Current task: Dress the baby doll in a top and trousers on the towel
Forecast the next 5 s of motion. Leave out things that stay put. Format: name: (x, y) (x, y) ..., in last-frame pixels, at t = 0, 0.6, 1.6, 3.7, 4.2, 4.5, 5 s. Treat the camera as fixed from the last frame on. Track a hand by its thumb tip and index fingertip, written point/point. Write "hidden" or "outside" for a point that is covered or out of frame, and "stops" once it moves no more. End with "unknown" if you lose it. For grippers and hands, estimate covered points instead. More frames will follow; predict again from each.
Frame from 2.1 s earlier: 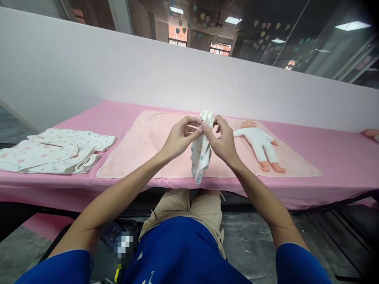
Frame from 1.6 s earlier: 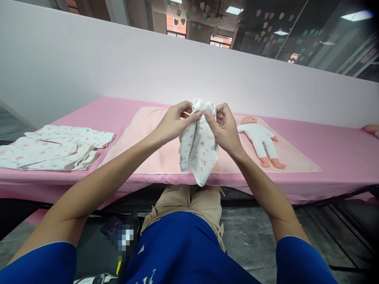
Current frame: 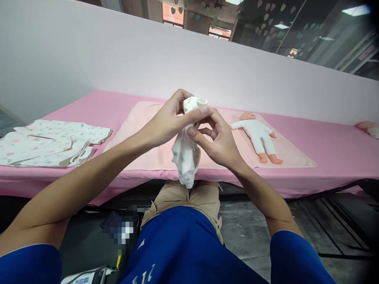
white baby trousers with grey-green print: (188, 144) (182, 133) (63, 128) (86, 132) stops
white baby top with pink print: (47, 148) (47, 148) (47, 148) (197, 124) (188, 128) (185, 147) (186, 133)
left hand: (203, 115)/(192, 105) (188, 109)/(180, 88) (55, 106)/(41, 114) unknown
right hand: (186, 130)/(194, 120) (189, 151)/(180, 138) (59, 120)/(73, 118) (206, 111)/(203, 108) (206, 111)/(213, 107) (213, 134)/(220, 135) (221, 121)/(224, 123)

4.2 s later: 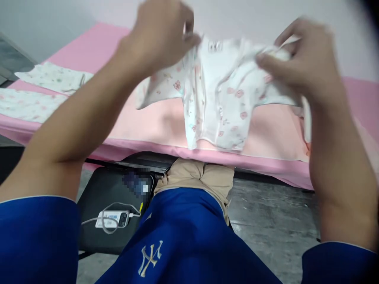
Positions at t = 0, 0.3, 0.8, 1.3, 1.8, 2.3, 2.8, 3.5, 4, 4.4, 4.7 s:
white baby top with pink print: (216, 91) (204, 118) (207, 99) (204, 100) (206, 99) (204, 96) (201, 95) (205, 99) (204, 98) stops
right hand: (258, 57)/(269, 52) (247, 105)/(256, 108) (264, 85)/(267, 89) (219, 96)/(223, 97) (197, 113)/(202, 114) (205, 111)/(212, 111) (170, 97)/(169, 96) (214, 120)/(219, 121) (207, 115)/(214, 118) (214, 107)/(217, 112) (210, 108)/(213, 113)

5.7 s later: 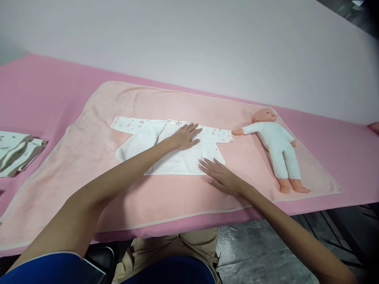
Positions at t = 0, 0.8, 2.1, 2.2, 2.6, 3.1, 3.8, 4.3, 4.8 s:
white baby top with pink print: (176, 150) (177, 149) (177, 132) (175, 133) (176, 133) (177, 133) (176, 132) (176, 132) (179, 136)
left hand: (199, 140)/(200, 129) (132, 122)/(121, 122) (154, 114)/(147, 113) (157, 115)/(149, 109) (159, 119)/(157, 119) (127, 96)/(118, 94) (133, 131)/(124, 136) (151, 149)/(145, 146) (163, 155)/(161, 138)
right hand: (208, 182)/(197, 167) (224, 133)/(229, 135) (205, 119)/(209, 117) (201, 121)/(206, 118) (194, 126)/(196, 128) (229, 115)/(229, 116) (216, 143)/(224, 146) (204, 152)/(209, 155) (201, 154)/(202, 140)

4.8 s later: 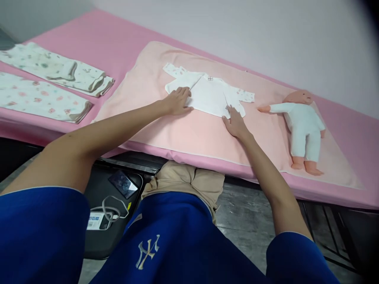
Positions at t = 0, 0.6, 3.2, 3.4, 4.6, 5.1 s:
white baby top with pink print: (208, 95) (208, 95) (208, 95) (208, 95) (199, 96) (197, 94)
baby doll with white body: (304, 122) (304, 122) (269, 106) (242, 96) (218, 96) (218, 99)
left hand: (193, 109)/(193, 96) (190, 109)/(193, 100) (240, 89)/(240, 83) (215, 79)/(214, 73) (196, 87)/(193, 81) (191, 70)/(189, 71)
right hand: (224, 116)/(227, 105) (226, 119)/(224, 111) (301, 105)/(308, 105) (274, 96)/(278, 94) (201, 72)/(205, 77) (202, 74)/(208, 78)

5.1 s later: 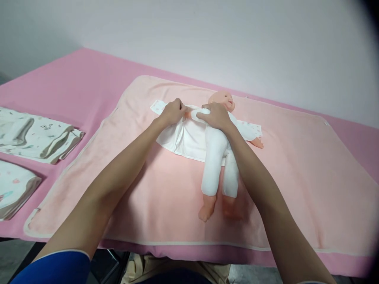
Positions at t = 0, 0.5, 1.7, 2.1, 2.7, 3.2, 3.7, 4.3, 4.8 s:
white baby top with pink print: (194, 136) (195, 138) (197, 135) (198, 132) (202, 132) (203, 131) (204, 132) (214, 133) (210, 132)
baby doll with white body: (220, 140) (221, 137) (207, 135) (207, 135) (208, 137) (212, 137) stops
left hand: (185, 108)/(183, 110) (189, 104)/(191, 103) (243, 119)/(233, 119) (244, 126)/(233, 125) (248, 122)/(240, 121) (241, 102)/(245, 108) (172, 133)/(163, 128) (185, 155)/(185, 150) (180, 127)/(175, 111)
right hand: (198, 115)/(206, 118) (234, 124)/(233, 110) (232, 134)/(234, 133) (253, 129)/(255, 128) (250, 125)/(254, 126) (235, 125)/(235, 126) (241, 152)/(247, 154) (232, 162)/(232, 162) (245, 143)/(252, 128)

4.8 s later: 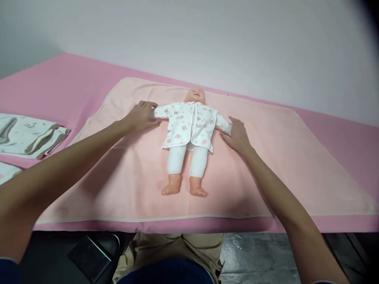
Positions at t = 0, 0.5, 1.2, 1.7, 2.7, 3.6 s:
left hand: (163, 122)/(158, 108) (137, 110)/(141, 106) (167, 144)/(166, 136) (187, 137)/(182, 139) (187, 104)/(193, 103) (183, 107)/(182, 108)
right hand: (223, 133)/(228, 119) (238, 131)/(232, 121) (208, 148)/(212, 142) (195, 139)/(200, 138) (199, 107)/(198, 104) (187, 111)/(200, 117)

